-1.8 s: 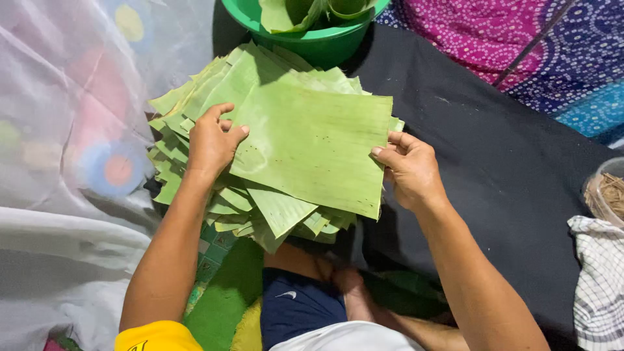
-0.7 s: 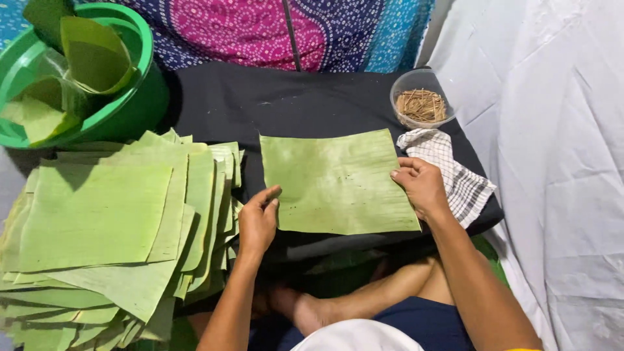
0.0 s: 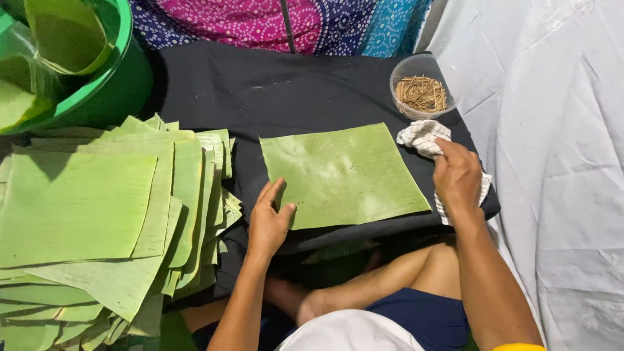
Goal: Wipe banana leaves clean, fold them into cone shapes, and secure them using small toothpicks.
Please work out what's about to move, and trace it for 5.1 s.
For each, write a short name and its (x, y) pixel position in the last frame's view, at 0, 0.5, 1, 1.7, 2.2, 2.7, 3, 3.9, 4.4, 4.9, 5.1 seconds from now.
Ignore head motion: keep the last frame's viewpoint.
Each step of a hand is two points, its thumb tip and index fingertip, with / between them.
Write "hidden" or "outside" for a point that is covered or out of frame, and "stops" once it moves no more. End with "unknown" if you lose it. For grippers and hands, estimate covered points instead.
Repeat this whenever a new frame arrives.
white checkered cloth: (441, 164) (386, 173) (303, 182) (283, 195) (318, 161) (304, 189) (328, 185) (422, 163) (435, 161) stops
left hand: (291, 205)/(281, 180) (285, 207)/(274, 183) (283, 204)/(274, 181) (242, 196)/(273, 180) (281, 207)/(260, 181) (274, 196)/(278, 181) (279, 200)/(276, 182) (391, 234)/(379, 194) (414, 168)/(388, 144) (411, 166)/(395, 128) (418, 166)/(389, 125)
right hand: (439, 156)/(438, 142) (358, 177)/(367, 149) (278, 184)/(285, 159) (257, 199)/(263, 176) (289, 165)/(296, 139) (279, 197)/(287, 169) (300, 193)/(310, 163) (431, 159)/(429, 145) (444, 163)/(441, 151) stops

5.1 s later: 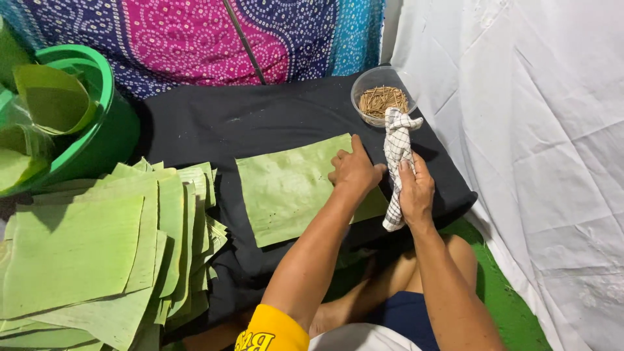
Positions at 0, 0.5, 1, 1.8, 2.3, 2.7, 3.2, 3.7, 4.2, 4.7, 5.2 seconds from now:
green banana leaf sheet: (310, 188) (283, 178) (260, 149) (316, 178) (308, 174) (313, 177) stops
white checkered cloth: (398, 166) (400, 164) (399, 168) (288, 215) (329, 184) (290, 206) (329, 147) (314, 152) (297, 189) (340, 147) (313, 154)
left hand: (384, 170)/(352, 137) (352, 182)/(339, 142) (221, 172)/(207, 121) (261, 203)/(246, 185) (258, 205)/(243, 182) (260, 207)/(248, 184) (261, 209)/(245, 186) (260, 211)/(247, 189) (262, 210)/(249, 186) (260, 209)/(245, 185) (260, 209)/(240, 190)
right hand: (403, 162)/(401, 150) (404, 163)/(406, 149) (404, 166)/(405, 152) (287, 217)/(284, 198) (310, 190)/(317, 161) (274, 221)/(269, 197) (307, 150)/(311, 129) (292, 154)/(295, 134) (278, 201)/(279, 180) (318, 148)/(323, 127) (292, 160)/(297, 139)

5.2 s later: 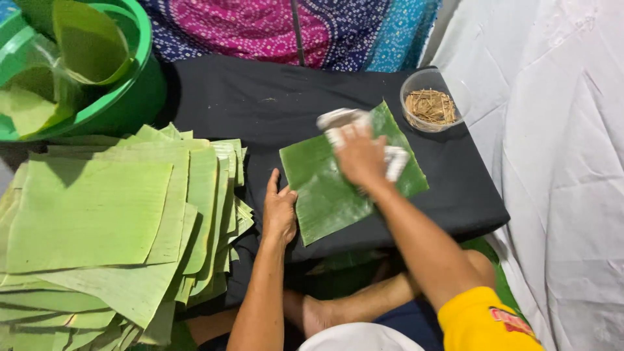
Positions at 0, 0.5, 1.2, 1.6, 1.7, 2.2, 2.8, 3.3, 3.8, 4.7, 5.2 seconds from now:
green banana leaf sheet: (351, 172) (352, 171) (350, 170) (348, 174) (337, 166) (358, 160) (357, 190) (366, 190) (349, 204) (351, 170) (347, 177)
white checkered cloth: (361, 146) (316, 196) (379, 171) (445, 177) (454, 180) (459, 184) stops
left hand: (296, 193)/(277, 170) (293, 187)/(287, 167) (294, 190)/(284, 170) (293, 189)/(285, 168) (287, 178)/(285, 155) (337, 239)/(357, 228) (302, 259)/(273, 238) (322, 261)/(324, 246) (299, 229)/(299, 208) (330, 165)/(324, 146) (334, 161)/(329, 149)
right hand: (337, 149)/(343, 128) (294, 200)/(296, 173) (350, 173)/(358, 147) (428, 174)/(426, 154) (437, 174)/(443, 155) (433, 174)/(392, 172) (389, 208)/(389, 193) (385, 219)/(386, 207) (432, 203)/(424, 195) (395, 169)/(390, 160) (394, 169)/(373, 151)

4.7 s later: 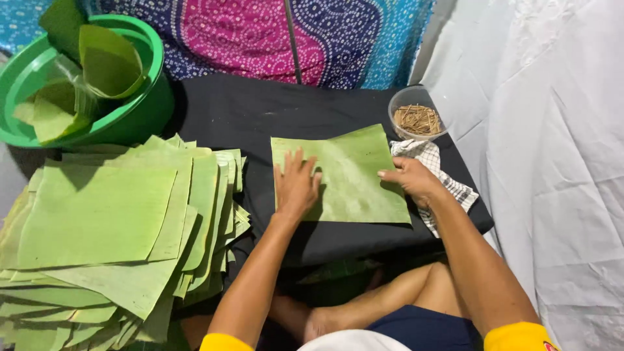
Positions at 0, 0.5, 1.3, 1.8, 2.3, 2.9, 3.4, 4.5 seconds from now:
green banana leaf sheet: (339, 178) (335, 185) (333, 185) (334, 186) (328, 188) (325, 192) (332, 180) (345, 141)
left hand: (319, 175)/(313, 157) (322, 171)/(318, 160) (319, 163)/(332, 153) (329, 163)/(338, 150) (321, 176)/(337, 154) (307, 168)/(316, 159) (317, 173)/(318, 162) (334, 166)/(324, 146)
right hand: (380, 177)/(375, 169) (378, 176)/(358, 160) (378, 191)/(357, 168) (385, 181)/(368, 162) (375, 195)/(363, 184) (393, 195)/(375, 169) (397, 154)/(402, 124) (349, 175)/(350, 151)

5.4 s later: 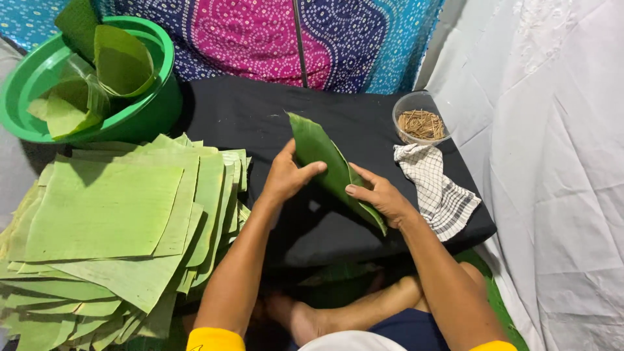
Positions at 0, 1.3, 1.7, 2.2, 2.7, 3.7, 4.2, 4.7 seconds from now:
green banana leaf sheet: (331, 168) (320, 184) (322, 177) (322, 182) (327, 187) (325, 193) stops
left hand: (321, 163)/(307, 135) (309, 158)/(306, 159) (314, 200)/(310, 181) (318, 182)/(307, 164) (325, 189)/(321, 178) (324, 193)/(324, 186) (327, 188)/(328, 189) (323, 180)/(323, 188)
right hand: (348, 189)/(345, 165) (351, 207)/(330, 186) (361, 203)/(338, 179) (358, 194)/(349, 171) (360, 194)/(351, 173) (348, 194)/(340, 177) (344, 193)/(340, 176) (351, 192)/(347, 183)

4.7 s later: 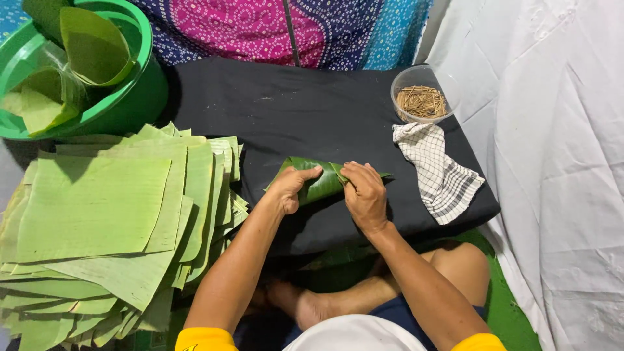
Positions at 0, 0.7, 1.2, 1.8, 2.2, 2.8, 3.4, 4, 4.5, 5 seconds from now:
green banana leaf sheet: (322, 180) (323, 179) (317, 179) (315, 178) (313, 175) (317, 183) (311, 177) (310, 185) (310, 193) (309, 195)
left hand: (319, 167)/(320, 175) (324, 173)/(325, 170) (313, 168)/(316, 168) (315, 172)/(320, 170) (308, 163)/(312, 166) (318, 170)/(319, 170) (303, 161)/(309, 167) (311, 199)/(316, 189) (309, 192)/(314, 190) (309, 184)/(318, 184)
right hand: (349, 179)/(344, 169) (339, 177)/(338, 174) (340, 190)/(331, 177) (347, 183)/(337, 173) (342, 186)/(341, 168) (343, 177)/(340, 171) (342, 195)/(339, 174) (346, 192)/(344, 173) (338, 190)/(334, 181) (336, 191)/(334, 185)

